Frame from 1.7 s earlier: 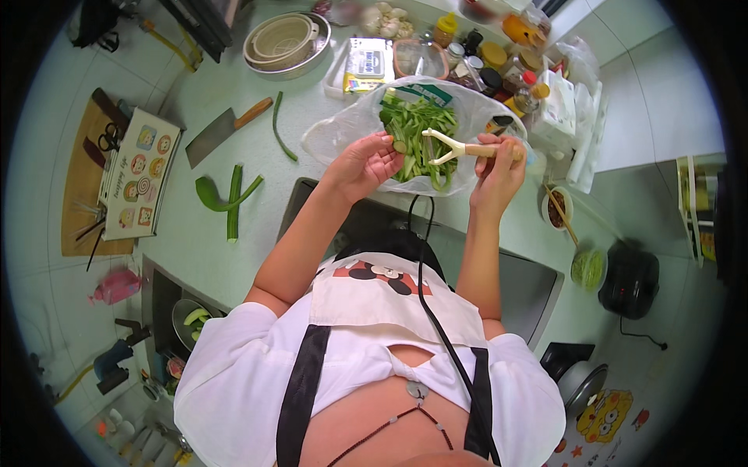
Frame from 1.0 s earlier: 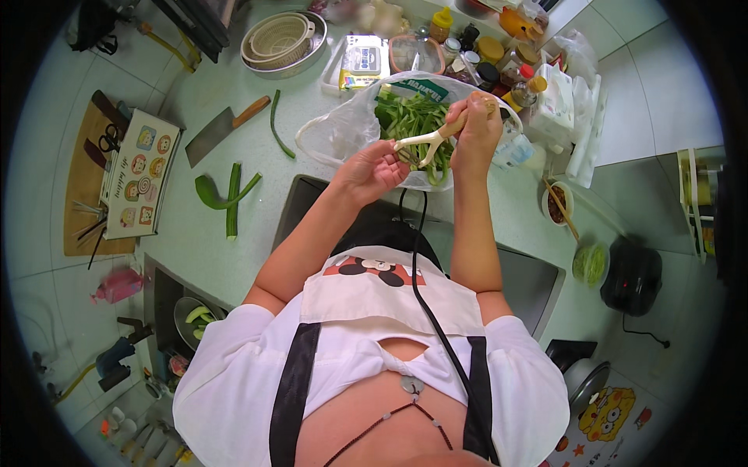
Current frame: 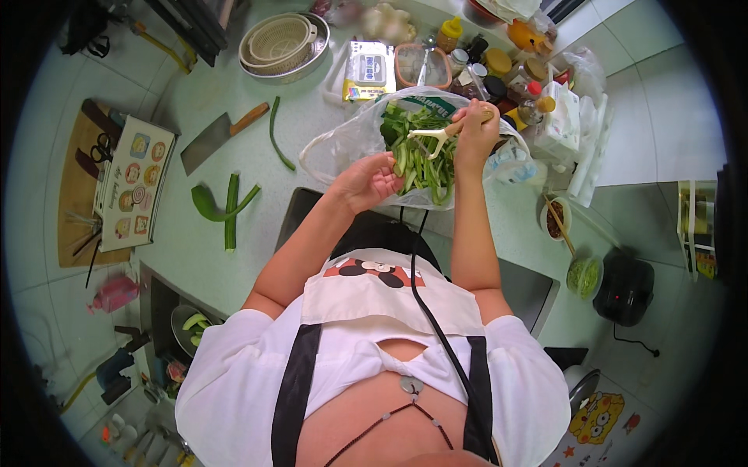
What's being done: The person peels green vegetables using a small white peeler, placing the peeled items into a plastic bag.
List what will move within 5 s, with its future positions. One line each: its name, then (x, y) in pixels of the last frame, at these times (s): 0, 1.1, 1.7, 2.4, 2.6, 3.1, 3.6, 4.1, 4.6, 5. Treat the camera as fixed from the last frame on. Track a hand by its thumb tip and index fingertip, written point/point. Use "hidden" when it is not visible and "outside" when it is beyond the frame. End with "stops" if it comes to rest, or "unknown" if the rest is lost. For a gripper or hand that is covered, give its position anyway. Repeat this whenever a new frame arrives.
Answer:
short pale green stem piece: (401, 162) (401, 143) (403, 147) (409, 154) (409, 153) (408, 154) (407, 154) (407, 163) (412, 153) (409, 152)
left hand: (393, 160)/(399, 155) (402, 155)/(402, 145) (404, 157)/(404, 147) (406, 155)/(406, 149) (406, 157)/(405, 152) (406, 153)/(402, 146) (401, 157)/(401, 151) (399, 163)/(406, 152) (404, 156)/(410, 144) (406, 154)/(408, 141)
right hand: (478, 101)/(474, 105) (481, 111)/(478, 116) (475, 106)/(473, 110) (475, 98)/(469, 102) (480, 89)/(475, 93) (465, 90)/(462, 94) (474, 91)/(471, 95) (475, 93)/(474, 98) unknown

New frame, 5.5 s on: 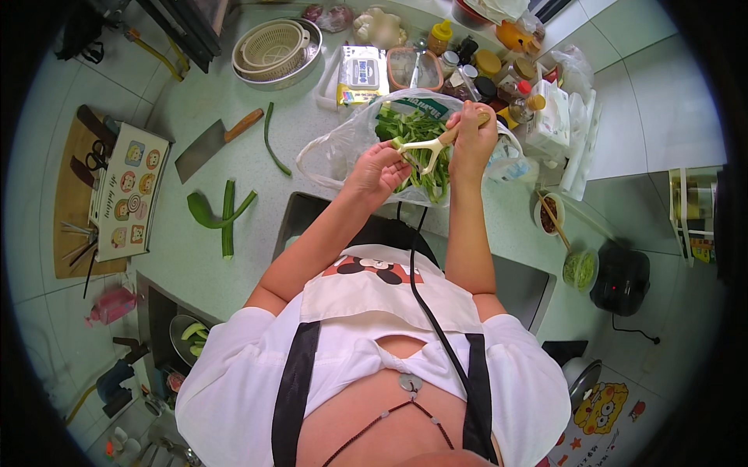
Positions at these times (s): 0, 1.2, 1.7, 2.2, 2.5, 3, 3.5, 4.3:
white peeler with wooden handle: (439, 142) (444, 131) (447, 126) (442, 134) (439, 132) (437, 135) (434, 137) (445, 126)

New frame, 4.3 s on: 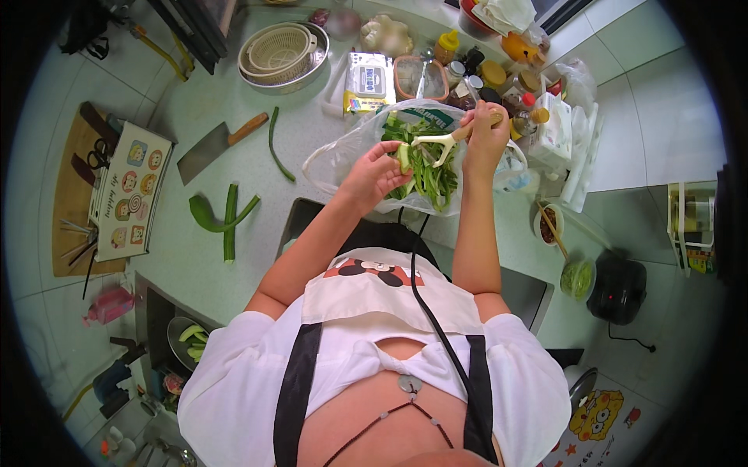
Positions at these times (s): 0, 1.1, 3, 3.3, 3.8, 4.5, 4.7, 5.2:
white peeler with wooden handle: (452, 138) (442, 146) (450, 136) (450, 146) (449, 147) (443, 150) (448, 145) (459, 136)
short pale green stem piece: (403, 156) (406, 162) (411, 164) (414, 168) (415, 170) (411, 170) (413, 172) (411, 166)
left hand: (397, 163)/(401, 147) (401, 163)/(403, 149) (404, 166)/(405, 155) (408, 167)/(411, 156) stops
right hand: (480, 103)/(480, 108) (468, 105)/(469, 111) (475, 103)/(476, 107) (474, 109)/(475, 112) (472, 108)/(473, 111) (465, 108)/(465, 112) (470, 105)/(469, 108) (488, 106)/(487, 110)

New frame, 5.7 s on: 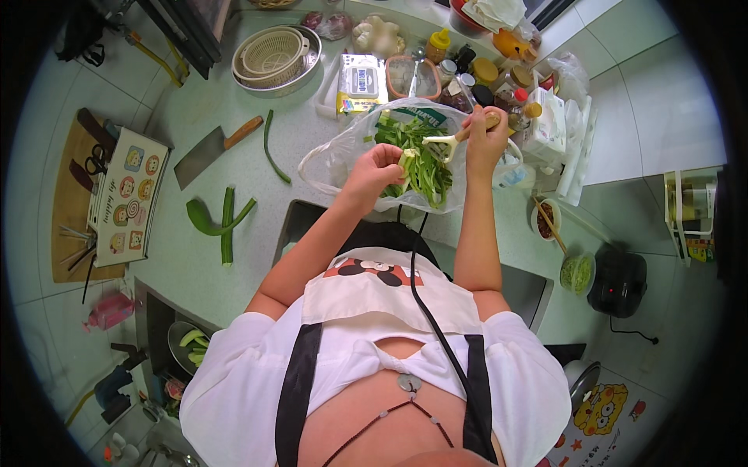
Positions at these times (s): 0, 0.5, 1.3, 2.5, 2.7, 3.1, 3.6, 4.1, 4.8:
white peeler with wooden handle: (456, 139) (426, 146) (423, 150) (425, 145) (427, 145) (435, 146) (436, 144) (442, 153) (437, 155)
short pale green stem piece: (406, 158) (392, 149) (395, 153) (397, 151) (399, 150) (402, 151) (406, 151) (408, 152) (405, 157)
left hand: (401, 168)/(403, 157) (389, 156)/(389, 144) (392, 157)/(391, 144) (395, 157)/(391, 144) (396, 157)/(391, 145) (393, 155)/(395, 147) (394, 154)/(399, 148) (406, 157)/(403, 143) (395, 155)/(399, 150)
right hand: (478, 107)/(479, 113) (406, 148)/(409, 133) (410, 154)/(412, 144) (411, 150)/(409, 145) (412, 149)/(410, 144) (416, 149)/(412, 144) (423, 148)/(422, 142) (419, 156)/(420, 149) (414, 160)/(417, 152)

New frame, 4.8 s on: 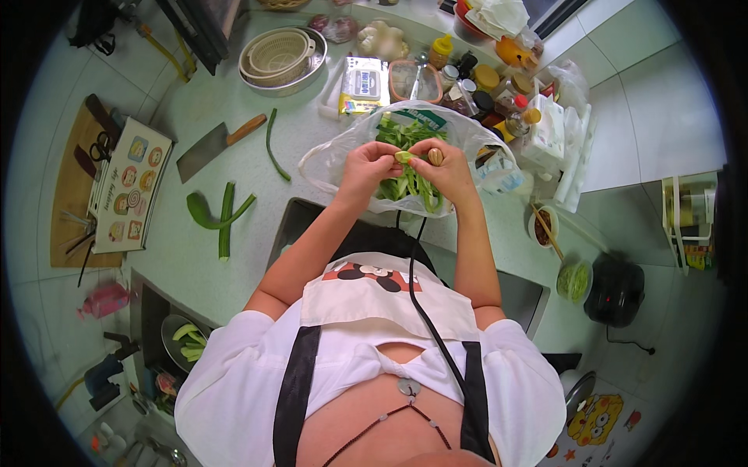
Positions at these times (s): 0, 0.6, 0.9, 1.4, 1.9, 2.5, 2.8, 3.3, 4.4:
white peeler with wooden handle: (435, 156) (323, 174) (238, 218) (204, 256) (286, 175) (410, 185) (438, 183) (436, 165) (447, 164)
short pale green stem piece: (403, 158) (300, 187) (229, 252) hidden hidden hidden hidden hidden hidden
long thin green stem: (269, 146) (269, 146) (269, 146) (269, 146) (269, 146) (267, 137) (271, 138) (301, 145) (401, 160)
left hand: (394, 155)/(398, 151) (289, 189)/(297, 182) (223, 258)/(222, 253) (189, 330)/(186, 329) (212, 232)/(215, 232) (292, 167)/(276, 161) (279, 163)/(275, 158) (286, 154)/(299, 143) (380, 186)/(376, 176)
right hand: (413, 161)/(415, 153) (307, 188)/(306, 173) (228, 229)/(225, 223) (202, 266)/(197, 265) (265, 176)/(265, 170) (425, 140)/(426, 134) (479, 145)/(465, 146) (475, 136)/(466, 143) (467, 149)/(470, 153)

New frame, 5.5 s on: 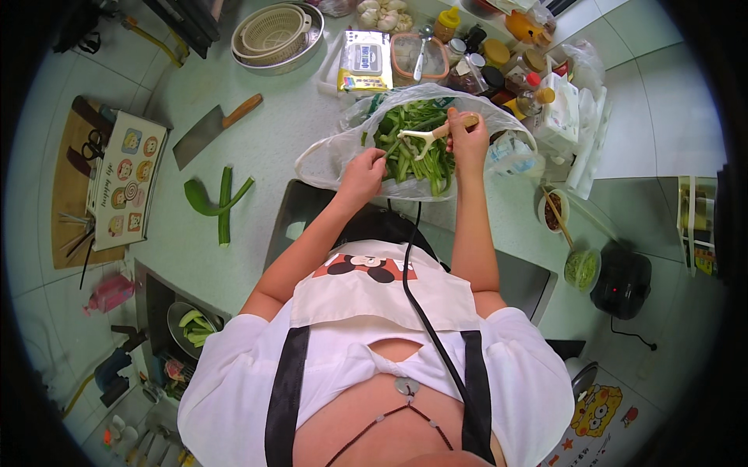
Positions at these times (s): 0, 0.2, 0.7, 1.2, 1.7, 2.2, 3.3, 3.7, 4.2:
white peeler with wooden handle: (435, 134) (422, 135) (446, 117) (456, 111) (461, 116) (441, 134) (447, 124) (456, 131) (444, 111)
long thin green stem: (403, 141) (407, 144) (398, 142) (384, 147) (392, 145) (398, 147) (372, 159) (412, 150) (293, 155)
left hand: (383, 160)/(385, 156) (384, 160)/(387, 159) (364, 162)/(370, 160) (339, 170)/(345, 171) (359, 166)/(360, 170) (372, 164)/(378, 168) (369, 141)/(386, 145) (406, 133)/(417, 142) (329, 182)/(335, 170)
right hand: (451, 110)/(456, 119) (438, 110)/(443, 119) (462, 96)/(469, 106) (468, 94)/(477, 104) (468, 110)/(477, 112) (457, 109)/(462, 117) (465, 104)/(469, 112) (475, 112)/(478, 118) (451, 95)/(459, 98)

